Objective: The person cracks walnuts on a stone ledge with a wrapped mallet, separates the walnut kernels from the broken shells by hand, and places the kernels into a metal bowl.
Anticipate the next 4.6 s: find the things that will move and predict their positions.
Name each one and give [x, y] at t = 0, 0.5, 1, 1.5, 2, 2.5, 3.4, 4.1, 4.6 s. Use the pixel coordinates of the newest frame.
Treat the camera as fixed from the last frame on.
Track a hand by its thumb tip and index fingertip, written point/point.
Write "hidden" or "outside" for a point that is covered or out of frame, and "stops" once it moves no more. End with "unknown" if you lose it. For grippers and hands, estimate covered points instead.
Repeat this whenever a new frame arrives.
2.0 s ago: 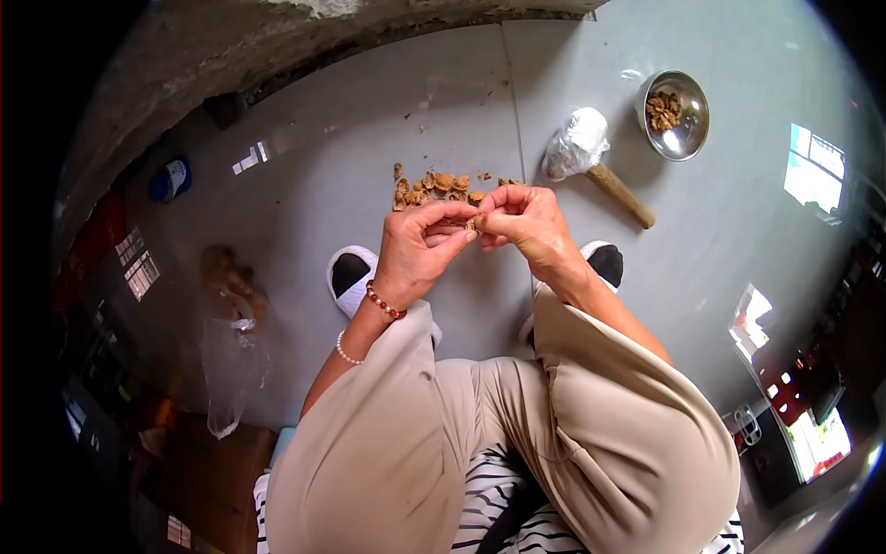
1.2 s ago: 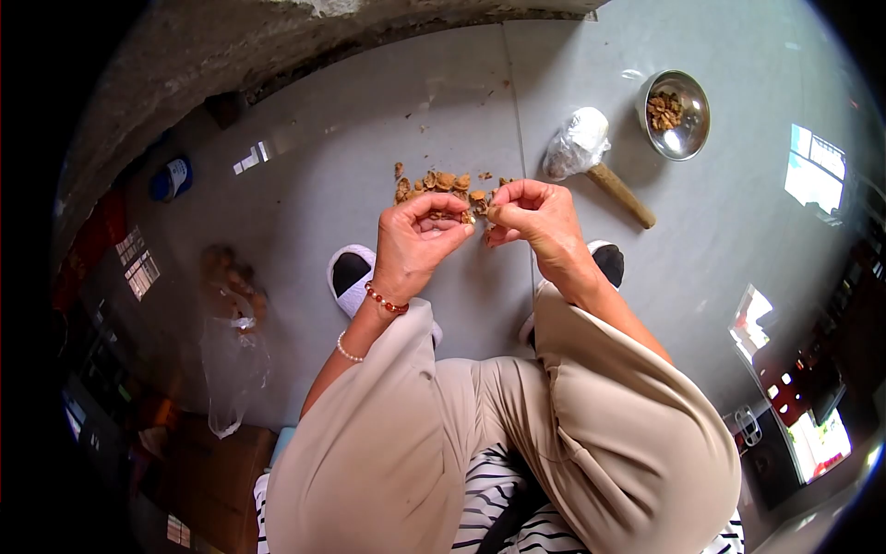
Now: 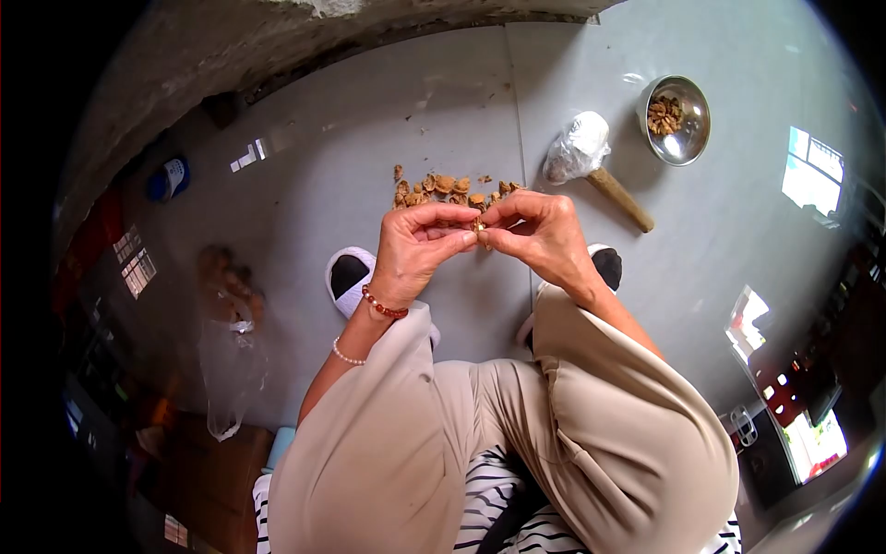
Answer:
partly shelled walnut: hidden hidden [493, 240] [493, 240] [493, 240] [493, 240] [496, 218] [481, 213] [452, 34]
left hand: [470, 234]/[474, 213] [466, 231]/[471, 211] [472, 233]/[475, 205] [465, 242]/[470, 184] [422, 197]/[432, 177] [487, 253]/[492, 226] [491, 224]/[496, 209] [479, 221]/[477, 202] [443, 47]/[446, 27]
right hand: [489, 231]/[486, 221] [492, 223]/[489, 219] [635, 148]/[644, 117] [468, 231]/[464, 224] [668, 138]/[672, 137] [527, 234]/[525, 223] [510, 220]/[497, 207] [551, 200]/[554, 187] [600, 201]/[616, 183]

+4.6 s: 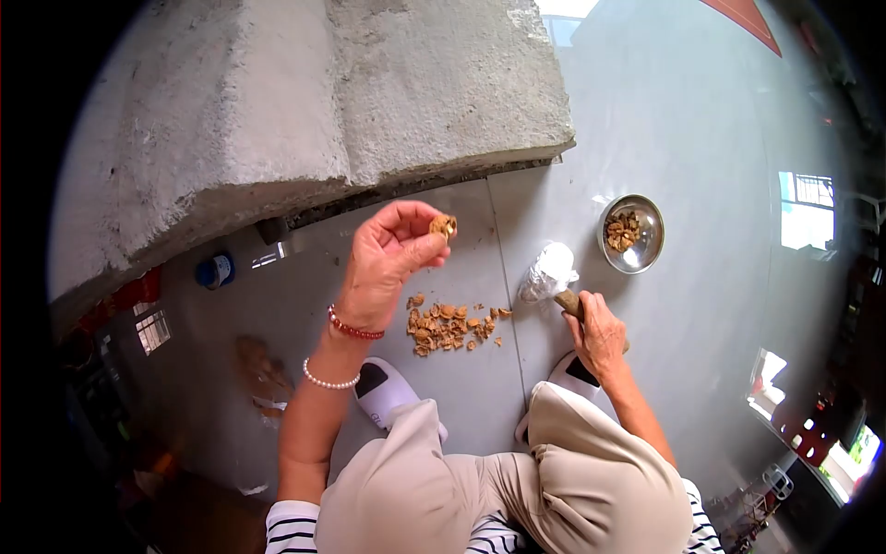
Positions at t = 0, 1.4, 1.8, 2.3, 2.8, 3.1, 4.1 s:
mallet with plastic-wrapped head: [563, 292] [548, 146] [514, 140] [513, 141] [521, 138] [571, 243] [552, 296]
partly shelled walnut: [443, 226] [469, 122] [456, 123] [463, 122] [470, 122] [474, 121] [478, 334]
left hand: [438, 237]/[439, 218] [469, 136]/[465, 116] [474, 134]/[464, 119] [471, 137]/[464, 122] [476, 135]/[465, 118] [471, 140]/[471, 101] [478, 345]/[476, 324]
right hand: [570, 316]/[581, 300] [557, 166]/[547, 200] [519, 163]/[543, 188] [517, 170]/[544, 195] [523, 163]/[544, 189] [564, 269]/[577, 269] [490, 331]/[486, 327]

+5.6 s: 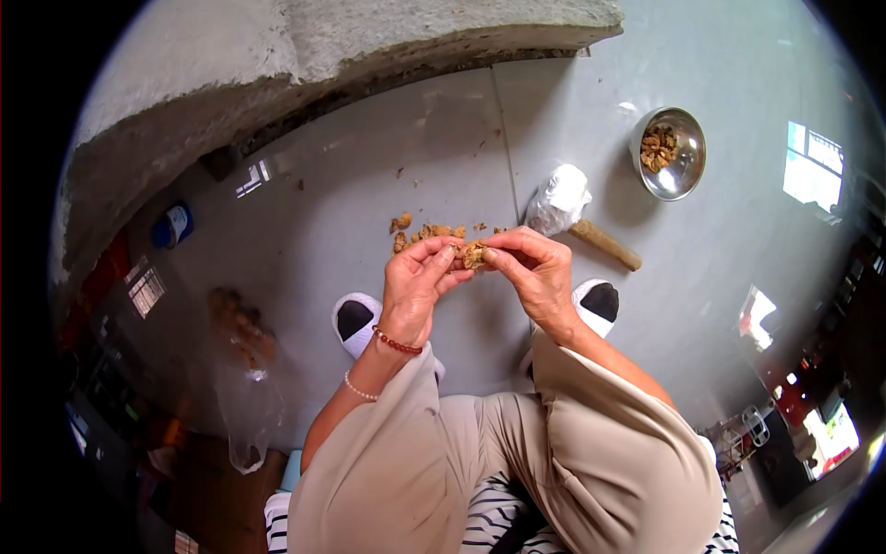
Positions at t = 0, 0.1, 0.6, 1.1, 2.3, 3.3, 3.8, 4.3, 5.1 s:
partly shelled walnut: [472, 256] [475, 255] [472, 259] [475, 262] [478, 267] [477, 263] [476, 266] [480, 270] [483, 270]
left hand: [449, 249]/[461, 240] [448, 251]/[457, 240] [463, 267]/[465, 247] [462, 268]/[466, 250] [465, 270]/[470, 255] [463, 271]/[469, 252] [467, 276]/[468, 254] [469, 278]/[471, 257] [471, 275]/[476, 257]
right hand: [490, 252]/[484, 243] [492, 251]/[483, 242] [490, 254]/[479, 246] [495, 250]/[485, 244] [492, 250]/[479, 249] [498, 263]/[496, 245] [487, 271]/[490, 258] [511, 262]/[510, 253] [492, 276]/[487, 260]

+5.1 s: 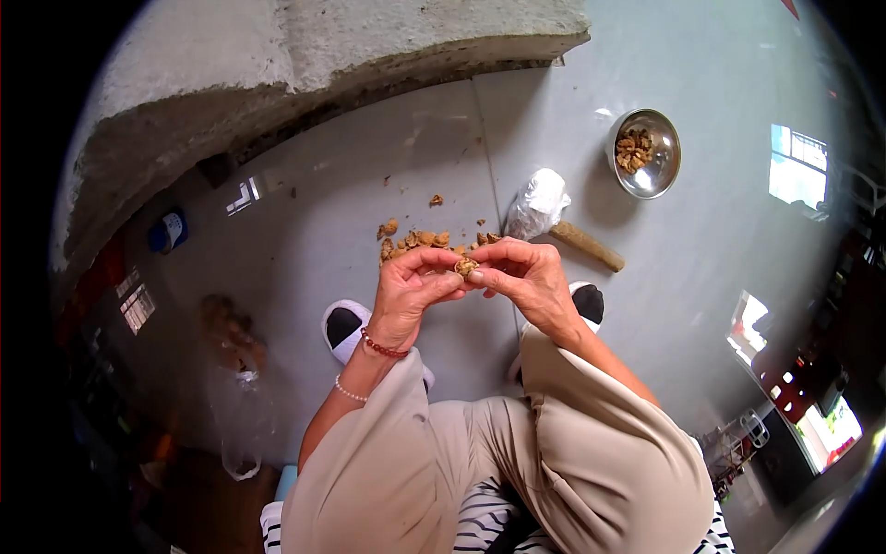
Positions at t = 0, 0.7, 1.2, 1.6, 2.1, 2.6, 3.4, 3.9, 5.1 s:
left hand: [455, 273]/[460, 256] [457, 274]/[456, 253] [455, 274]/[463, 256] [454, 272]/[461, 256] [453, 268]/[462, 256] [444, 260]/[458, 250] [429, 251]/[443, 245] [434, 255]/[447, 248] [453, 278]/[460, 266]

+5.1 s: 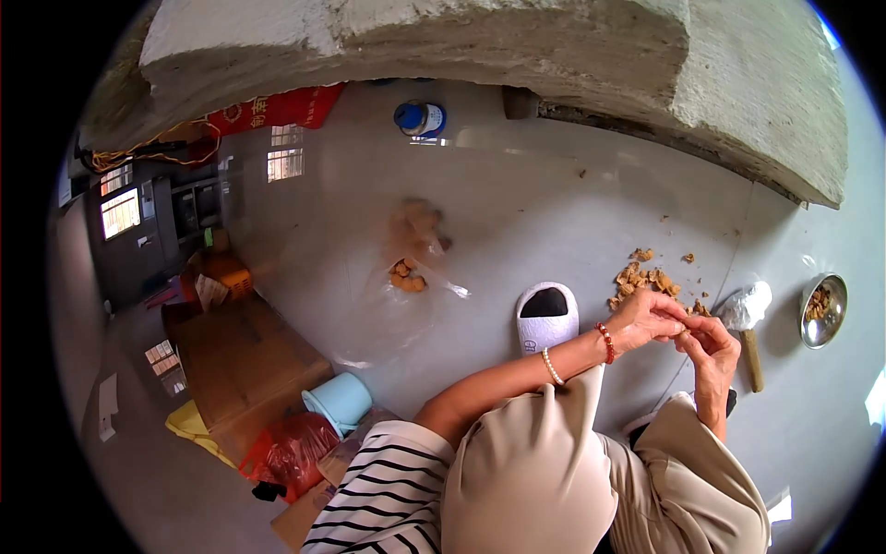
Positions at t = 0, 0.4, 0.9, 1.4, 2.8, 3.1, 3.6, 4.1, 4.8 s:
left hand: [679, 325]/[685, 320] [679, 321]/[687, 319] [674, 312]/[688, 309] [683, 325]/[695, 314] [686, 337]/[691, 333] [681, 338]/[683, 338] [681, 333]/[685, 333] [685, 314]/[693, 312] [684, 337]/[698, 322]
right hand: [683, 336]/[686, 323] [700, 334]/[703, 326] [823, 333]/[831, 324] [696, 338]/[705, 322] [684, 348]/[694, 341] [678, 351]/[687, 346] [680, 349]/[689, 342] [693, 351]/[706, 353] [690, 346]/[704, 346]

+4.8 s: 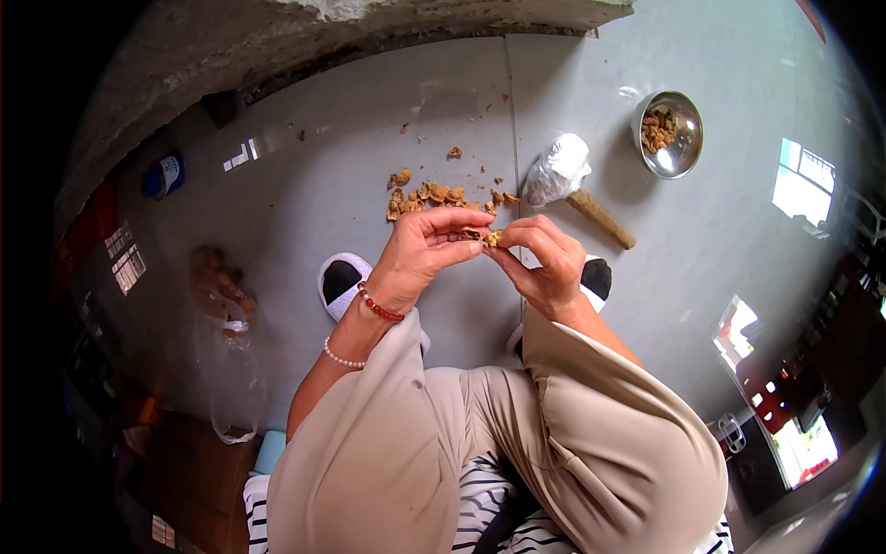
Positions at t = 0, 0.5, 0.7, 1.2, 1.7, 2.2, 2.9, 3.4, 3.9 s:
partly shelled walnut: [483, 238] [476, 237] [476, 238] [477, 237] [473, 240] [475, 239] [513, 225] [494, 231] hidden
left hand: [476, 244]/[488, 219] [477, 247]/[480, 226] [476, 246]/[479, 229] [474, 236]/[477, 229] [469, 230]/[470, 223] [468, 231]/[469, 225] [462, 224]/[471, 212] [488, 236]/[486, 233] [422, 186]/[428, 209]
right hand: [495, 248]/[508, 242] [487, 249]/[497, 238] [490, 248]/[493, 237] [483, 248]/[491, 235] [481, 252]/[482, 232] [490, 251]/[489, 237] [523, 222]/[514, 215] [500, 233]/[498, 227] [671, 166]/[676, 152]

